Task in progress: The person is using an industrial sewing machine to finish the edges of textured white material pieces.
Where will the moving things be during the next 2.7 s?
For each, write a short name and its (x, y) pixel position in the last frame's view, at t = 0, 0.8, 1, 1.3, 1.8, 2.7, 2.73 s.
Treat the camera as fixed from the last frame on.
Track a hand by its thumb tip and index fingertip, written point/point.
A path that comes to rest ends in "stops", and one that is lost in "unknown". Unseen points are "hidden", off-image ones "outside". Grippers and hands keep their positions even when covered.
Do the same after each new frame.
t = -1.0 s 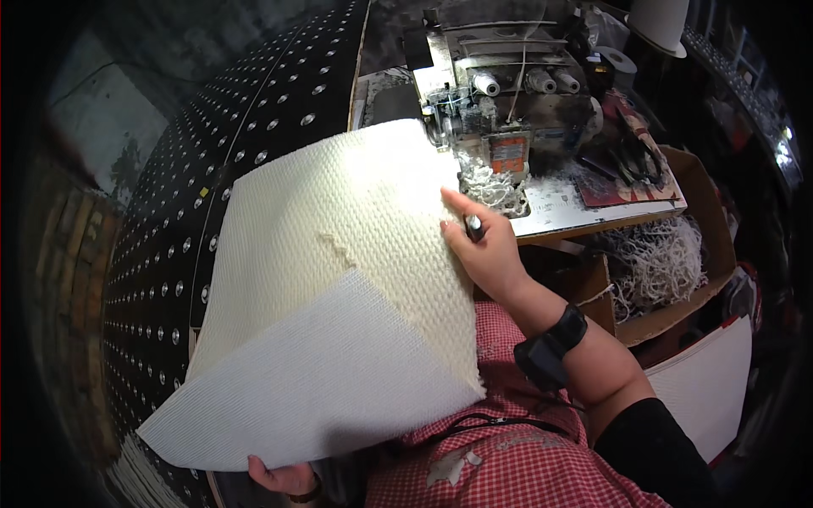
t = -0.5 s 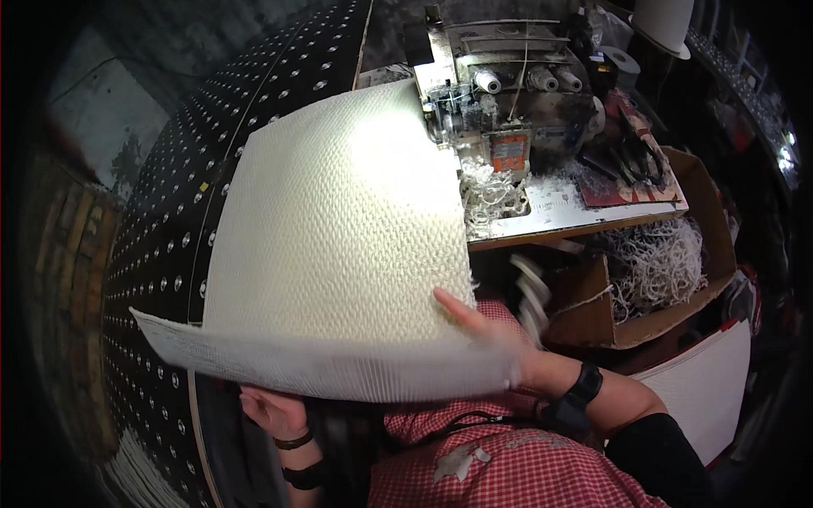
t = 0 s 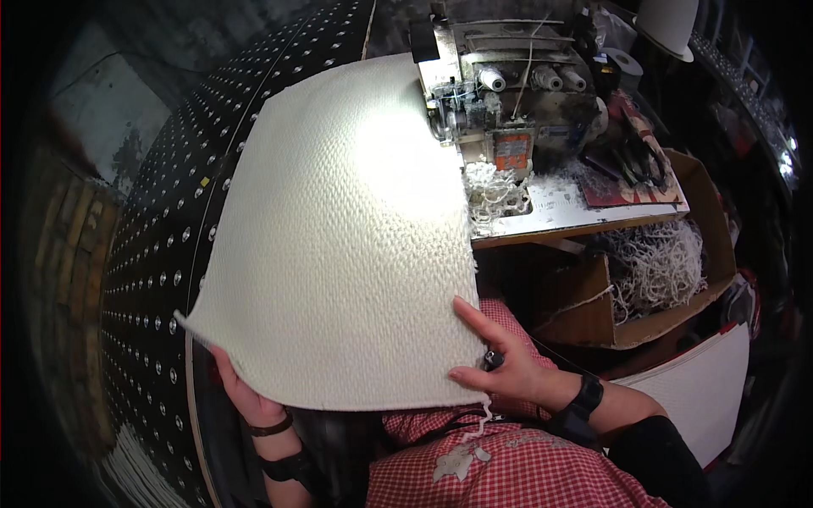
textured white fabric mat: (346, 241) (349, 154) (348, 132) (346, 106) (308, 124) (313, 97) (314, 98)
small dark metal thread snips: (490, 361) (523, 312) (529, 305) (532, 302) (502, 303) (404, 168) (404, 167)
left hand: (210, 350)/(231, 317) (246, 198)/(242, 185) (253, 173)/(249, 163) (262, 141)/(259, 135) (229, 177)/(209, 158) (372, 151)/(368, 143) (372, 150)/(368, 143)
right hand: (456, 378)/(459, 302) (488, 301)/(478, 285) (494, 294)/(485, 279) (500, 292)/(491, 278) (479, 302)/(469, 280) (412, 154)/(399, 186) (411, 154)/(398, 184)

